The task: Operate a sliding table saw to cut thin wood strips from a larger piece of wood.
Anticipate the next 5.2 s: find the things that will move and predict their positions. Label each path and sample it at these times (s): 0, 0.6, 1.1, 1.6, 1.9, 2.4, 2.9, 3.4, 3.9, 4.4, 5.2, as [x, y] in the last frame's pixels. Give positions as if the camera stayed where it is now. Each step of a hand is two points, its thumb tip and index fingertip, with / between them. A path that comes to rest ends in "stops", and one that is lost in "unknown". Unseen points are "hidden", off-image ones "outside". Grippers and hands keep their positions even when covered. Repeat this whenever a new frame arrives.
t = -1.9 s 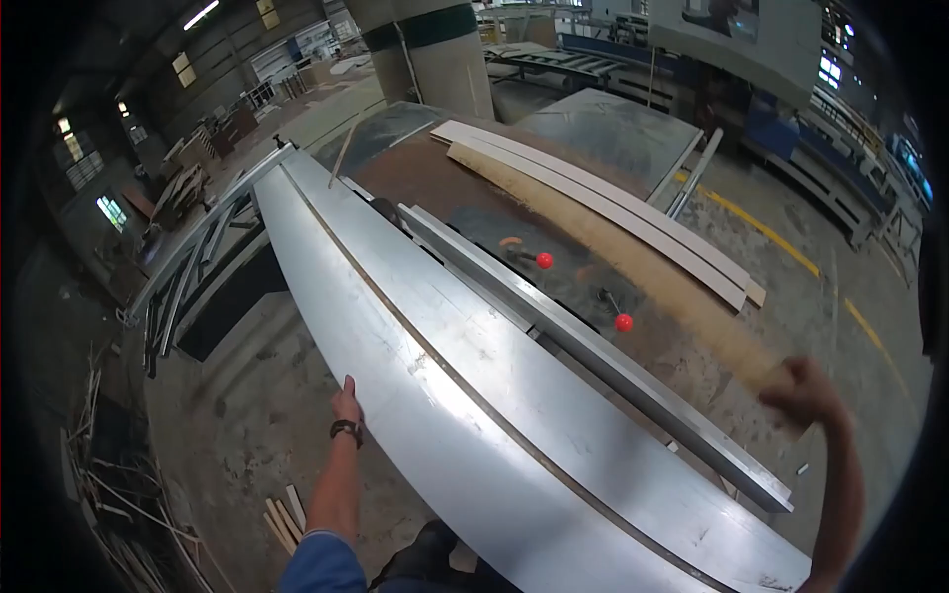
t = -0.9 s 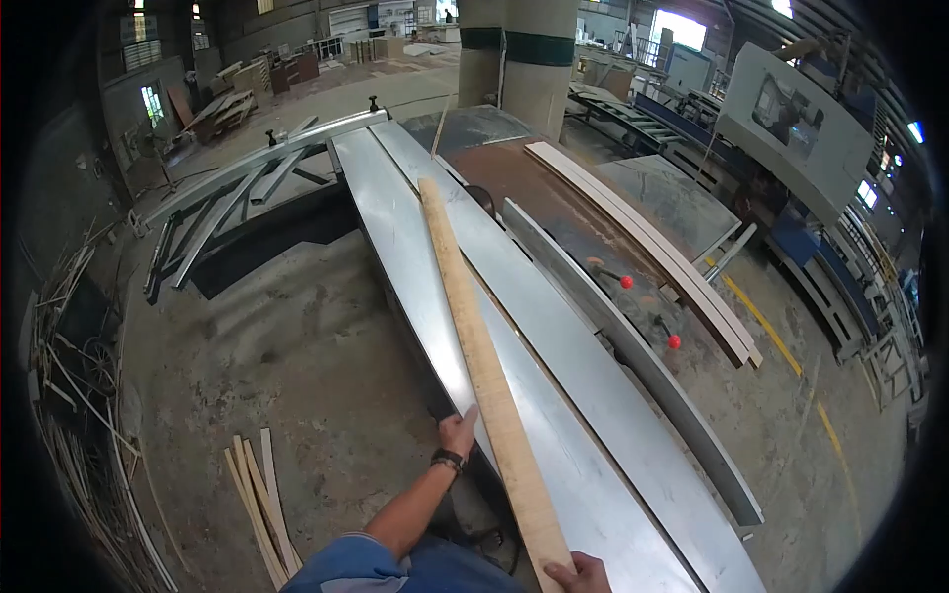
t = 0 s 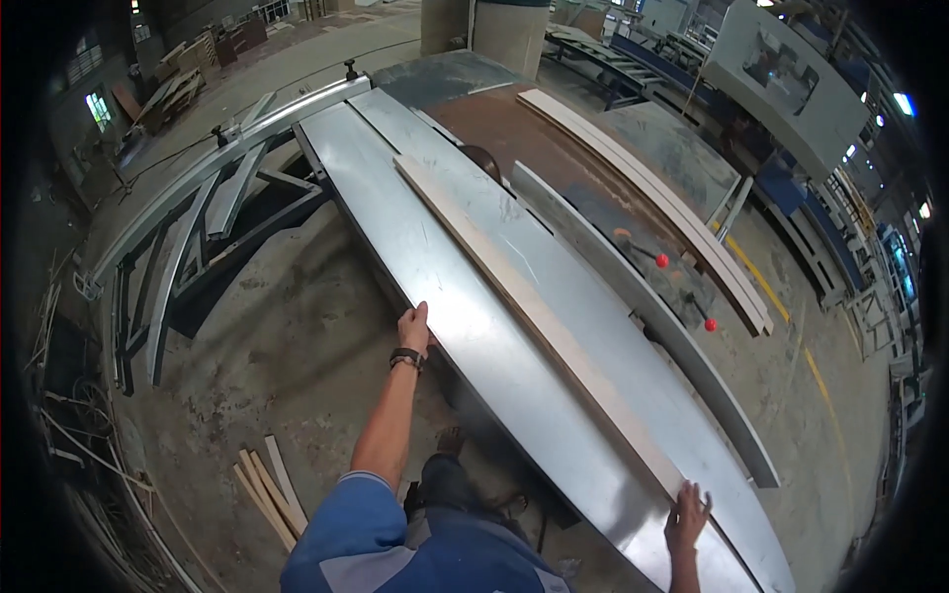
long pale wood strip: [526, 304] [594, 396] [614, 335] [629, 290] [624, 261] [632, 262] [626, 263] [607, 254] [598, 232] [580, 233] [550, 212]
silver sliding saw table with crosscut fence: [512, 304] [545, 354] [550, 339] [552, 331] [555, 331] [555, 331] [562, 325] [551, 313] [558, 306] [531, 298] [501, 276]
left hand: [423, 301]/[428, 316] [500, 425]/[495, 438] [408, 255]/[397, 237] [442, 281]/[431, 257] [514, 168]/[495, 157] [522, 167]/[512, 161] [524, 178]/[513, 173] [506, 173]/[497, 170] [550, 200]/[529, 188] [519, 194]/[501, 182] [512, 195]/[497, 184]
right hand: [673, 508]/[682, 489] [631, 474]/[648, 451] [652, 395]/[659, 373] [648, 334]/[656, 312] [643, 311]/[651, 290] [654, 313]/[653, 287] [651, 297]/[640, 276] [627, 278]/[615, 255] [604, 257]/[595, 234] [654, 306]/[642, 285] [600, 260]/[584, 239]

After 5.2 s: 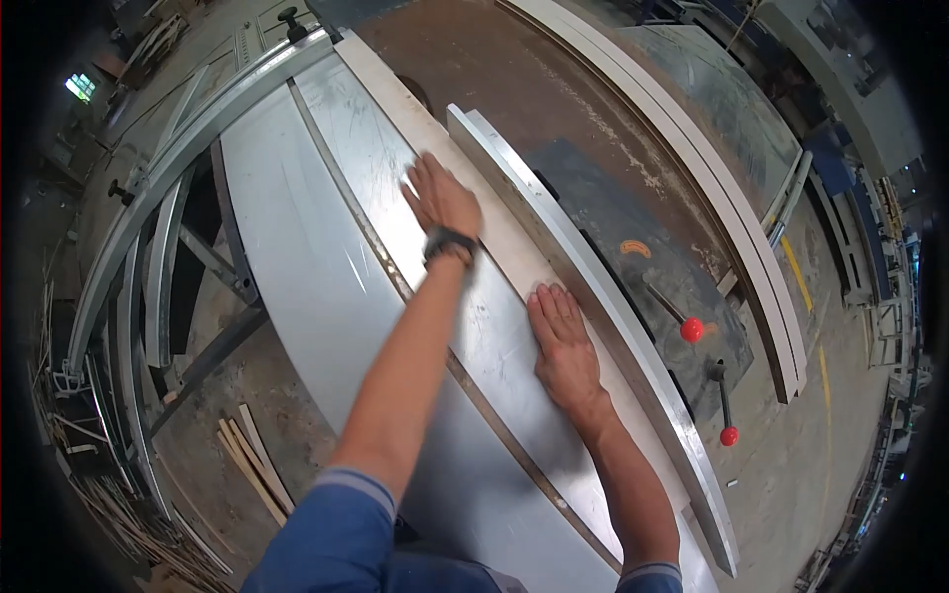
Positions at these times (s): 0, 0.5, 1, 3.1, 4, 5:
long pale wood strip: [497, 227] [456, 201] [434, 166] [386, 106] [379, 68] [376, 52]
silver sliding saw table with crosscut fence: [415, 308] [382, 304] [367, 283] [355, 287] [355, 256] [354, 249]
left hand: [447, 176]/[426, 155] [427, 175]/[401, 151] [401, 133]/[383, 116] [405, 143]/[393, 132] unknown
right hand: [551, 334]/[536, 297] [544, 369]/[533, 332] [567, 393]/[558, 360] [446, 297]/[460, 253] [418, 256]/[442, 205] [402, 195]/[421, 152]

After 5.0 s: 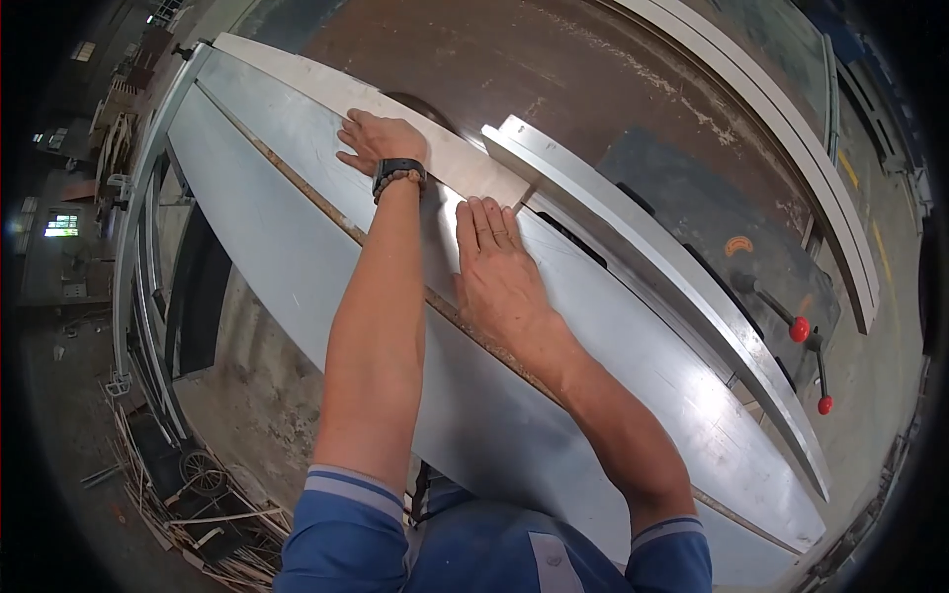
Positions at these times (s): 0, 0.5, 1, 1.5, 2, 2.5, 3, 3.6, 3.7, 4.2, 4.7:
long pale wood strip: [356, 101] [349, 87] [327, 79] [258, 107] [220, 199] [215, 198] [236, 297] [365, 509] [390, 518] [409, 530] hidden
silver sliding saw table with crosscut fence: [415, 289] [413, 279] [411, 261] [415, 222] [394, 152] [394, 152] [394, 152] [394, 152] [394, 152] [394, 152] [672, 436]
thin narrow wood offcut: hidden hidden hidden [324, 59] [324, 59] outside hidden hidden hidden hidden hidden
left hand: [377, 122]/[358, 116] [368, 112]/[353, 106] [361, 104]/[337, 95] [313, 145]/[281, 119] [271, 299]/[261, 266] [265, 302]/[252, 282] [292, 387]/[314, 388] [424, 553]/[434, 548] [441, 555]/[450, 552] [403, 518]/[397, 511] [596, 494]/[598, 486]

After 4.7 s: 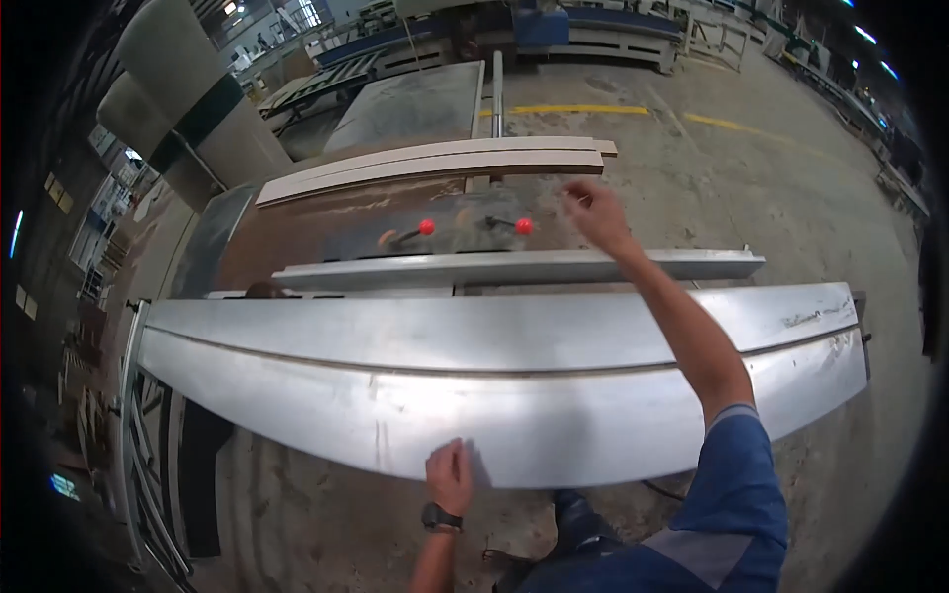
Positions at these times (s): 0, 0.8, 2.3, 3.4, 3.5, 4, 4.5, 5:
long pale wood strip: [430, 166] [421, 185] [356, 351] [454, 345] [451, 343] [430, 312] [450, 341] [448, 348]
silver sliding saw table with crosscut fence: [489, 374] [416, 349] [361, 396] [310, 362] [303, 359] [281, 340] [281, 340] [299, 335]
left hand: [460, 454]/[456, 445] [474, 450]/[464, 444] [454, 462]/[477, 471] [266, 426]/[266, 428] [276, 433]/[276, 434] [287, 306]/[266, 309] [267, 287]/[251, 291] [265, 289]/[255, 292]
right hand: [563, 204]/[563, 194] [591, 192]/[583, 171] [543, 392]/[526, 357] [517, 365]/[499, 335] [514, 362]/[495, 333] [482, 321]/[460, 299] [406, 310]/[384, 295] [400, 305]/[377, 295]

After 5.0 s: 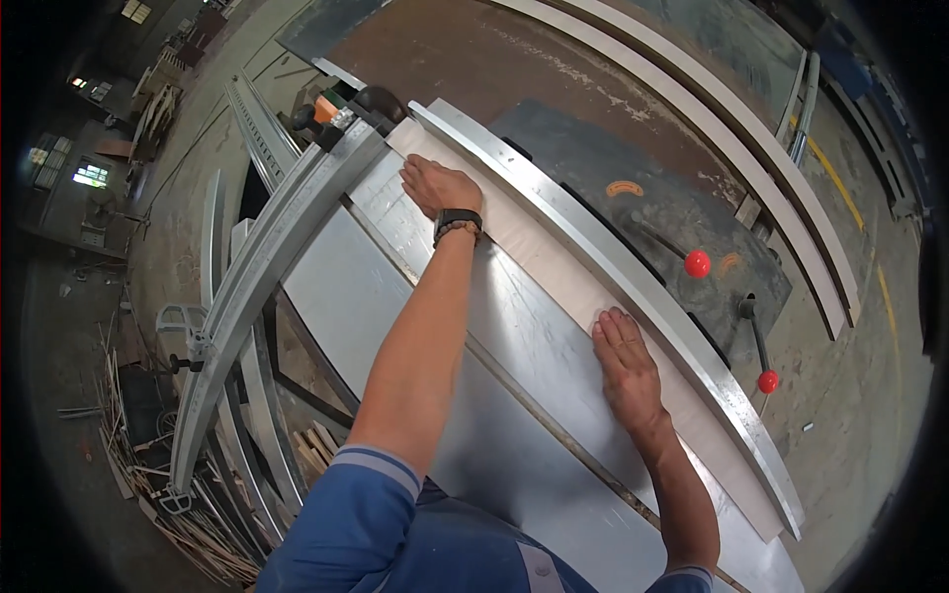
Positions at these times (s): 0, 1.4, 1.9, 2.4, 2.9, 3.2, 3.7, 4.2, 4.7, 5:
long pale wood strip: [590, 299] [531, 221] [507, 226] [495, 217] [479, 204] [482, 201] [466, 213] [452, 206] [431, 203] [440, 201]
silver sliding saw table with crosscut fence: [507, 378] [466, 323] [455, 315] [441, 298] [413, 272] [430, 284] [443, 318] [443, 310] [442, 315] [478, 325]
left hand: [437, 165]/[418, 159] [462, 183]/[432, 174] [433, 172]/[409, 164] [407, 158]/[390, 151] [388, 144]/[377, 141] [425, 173]/[409, 169] [419, 185]/[403, 180] [392, 171]/[377, 167] [384, 177]/[373, 176] [484, 215]/[455, 210]
right hand: [613, 353]/[598, 325] [531, 263]/[516, 236] [593, 331]/[576, 305] [599, 326]/[583, 301] [563, 293]/[541, 267] [534, 266]/[508, 241] [587, 323]/[569, 302] [617, 325]/[600, 309] [586, 299]/[558, 283] [563, 278]/[540, 259]

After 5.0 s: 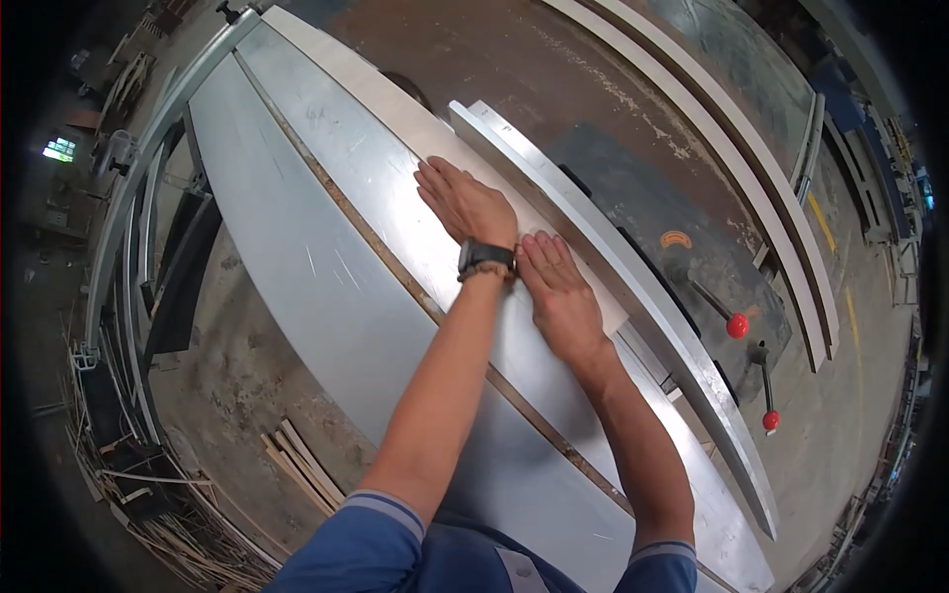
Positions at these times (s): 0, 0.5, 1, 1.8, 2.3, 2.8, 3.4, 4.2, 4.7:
long pale wood strip: [423, 133] [417, 124] [390, 104] [368, 103] [342, 99] [331, 99] [286, 136] [301, 321] [296, 365]
silver sliding saw table with crosscut fence: [415, 294] [424, 301] [418, 293] [412, 295] [391, 285] [376, 270] [375, 251] [437, 305] [437, 305]
left hand: [466, 176]/[434, 159] [418, 142]/[399, 131] [395, 123]/[379, 114] [396, 138]/[379, 127] [373, 127]/[359, 121] [363, 128]/[350, 121] [335, 180]/[305, 170] [324, 496]/[326, 493] [319, 448]/[335, 447]
right hand: [543, 285]/[522, 250] [515, 334]/[526, 291] [480, 289]/[493, 241] [440, 254]/[442, 211] [413, 239]/[417, 194] [396, 230]/[402, 184] [369, 279]/[365, 244] [420, 492]/[415, 465] [461, 543]/[462, 519]

